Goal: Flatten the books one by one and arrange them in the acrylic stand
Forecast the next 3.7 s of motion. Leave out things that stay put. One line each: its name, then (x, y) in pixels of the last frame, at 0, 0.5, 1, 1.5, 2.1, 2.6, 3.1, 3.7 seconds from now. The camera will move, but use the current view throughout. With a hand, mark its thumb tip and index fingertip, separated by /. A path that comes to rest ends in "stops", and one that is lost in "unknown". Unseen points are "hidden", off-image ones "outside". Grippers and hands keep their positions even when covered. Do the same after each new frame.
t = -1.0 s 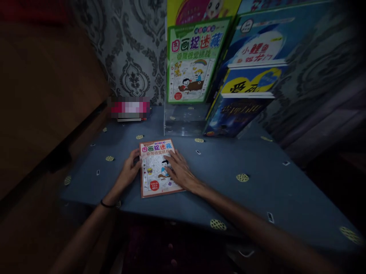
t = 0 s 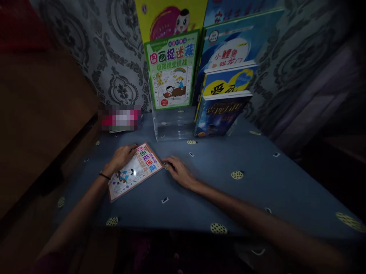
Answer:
orange-bordered picture puzzle book: (135, 170) (135, 167) (135, 167) (136, 169) (144, 169) (158, 160) stops
left hand: (138, 150)/(139, 149) (150, 166)/(158, 161) (156, 173)/(163, 167) (133, 164)/(131, 154) (134, 155)/(130, 156) (144, 153)/(146, 149) stops
right hand: (167, 165)/(159, 162) (168, 164)/(158, 157) (167, 165)/(158, 160) (164, 170)/(159, 170) (165, 166)/(162, 165) (169, 157)/(168, 154) stops

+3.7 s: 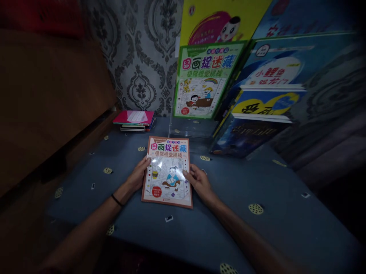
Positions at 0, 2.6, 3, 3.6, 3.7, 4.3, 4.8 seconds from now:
orange-bordered picture puzzle book: (168, 170) (175, 163) (174, 155) (177, 175) (175, 175) (172, 173) (172, 171)
right hand: (181, 171)/(178, 167) (200, 167)/(190, 165) (199, 165)/(191, 165) (194, 171)/(185, 165) (191, 171)/(184, 165) (186, 176)/(181, 165) (185, 176)/(182, 163)

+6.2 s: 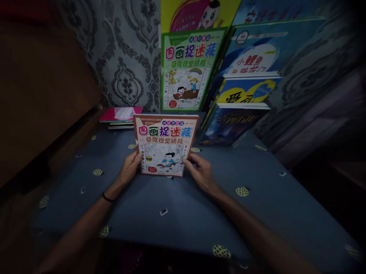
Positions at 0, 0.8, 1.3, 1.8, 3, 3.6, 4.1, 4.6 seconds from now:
orange-bordered picture puzzle book: (164, 146) (165, 148) (165, 148) (166, 148) (172, 140) (199, 48) (201, 49) (197, 60)
left hand: (143, 152)/(150, 150) (153, 162)/(147, 144) (146, 155)/(148, 144) (146, 156)/(148, 146) (151, 149)/(154, 145) (159, 81)/(161, 74) (162, 78)/(165, 75) (162, 82)/(165, 81)
right hand: (182, 159)/(182, 163) (179, 161)/(180, 158) (179, 160)/(178, 155) (186, 158)/(180, 157) (195, 150)/(187, 141) (239, 64)/(229, 57) (233, 57)/(224, 56) (223, 67)/(215, 67)

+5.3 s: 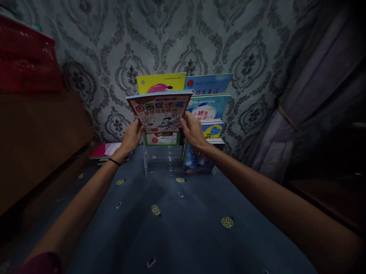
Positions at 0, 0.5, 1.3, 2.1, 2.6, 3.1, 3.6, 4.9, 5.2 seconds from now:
orange-bordered picture puzzle book: (161, 113) (161, 120) stops
left hand: (142, 126)/(145, 124) (143, 131)/(146, 128) (145, 130)/(144, 127) (146, 125)/(144, 123) (145, 122)/(142, 119) (144, 119)/(144, 123) (143, 116)/(140, 114) (155, 109)/(160, 99) (155, 109)/(159, 100)
right hand: (179, 117)/(174, 117) (178, 124)/(177, 126) (177, 128)/(176, 114) (172, 132)/(172, 122) (173, 133)/(173, 122) (171, 133)/(172, 122) (171, 134)/(172, 123) (167, 167)/(162, 154) (169, 183)/(163, 170)

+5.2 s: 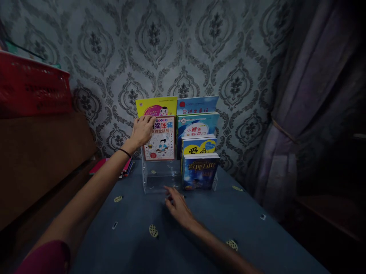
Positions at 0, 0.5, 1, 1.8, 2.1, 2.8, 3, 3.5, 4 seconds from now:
left hand: (152, 127)/(156, 119) (151, 127)/(156, 118) (150, 129)/(156, 119) (147, 132)/(155, 121) (146, 133)/(154, 122) (130, 141)/(135, 128) (121, 158)/(123, 149) (126, 174)/(125, 167) (125, 172)/(124, 170)
right hand: (166, 200)/(161, 187) (170, 212)/(164, 203) (170, 212)/(164, 203) (170, 213)/(164, 203) (170, 212)/(164, 203) (169, 212)/(164, 205) (170, 212)/(164, 204) (168, 212)/(164, 207) (169, 213)/(163, 208)

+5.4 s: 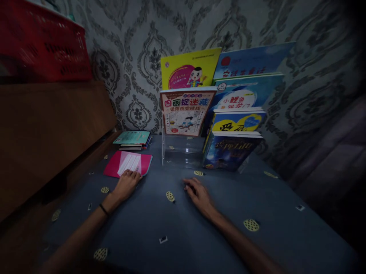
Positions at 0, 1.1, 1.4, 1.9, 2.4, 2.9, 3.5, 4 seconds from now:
pink book with white panel: (129, 164) (158, 195) (158, 195) (158, 195) (158, 195) (158, 195) (158, 192) (159, 191)
left hand: (140, 177)/(138, 178) (154, 189)/(157, 182) (152, 187)/(155, 179) (152, 187)/(155, 178) (143, 185)/(144, 177) (155, 222)/(156, 199) (153, 211)/(148, 207) (149, 203)/(145, 204)
right hand: (187, 186)/(180, 181) (178, 194)/(172, 188) (176, 193)/(171, 186) (165, 193)/(161, 182) (168, 190)/(166, 180) (170, 190)/(166, 181) (170, 190)/(166, 181) (176, 188)/(170, 194)

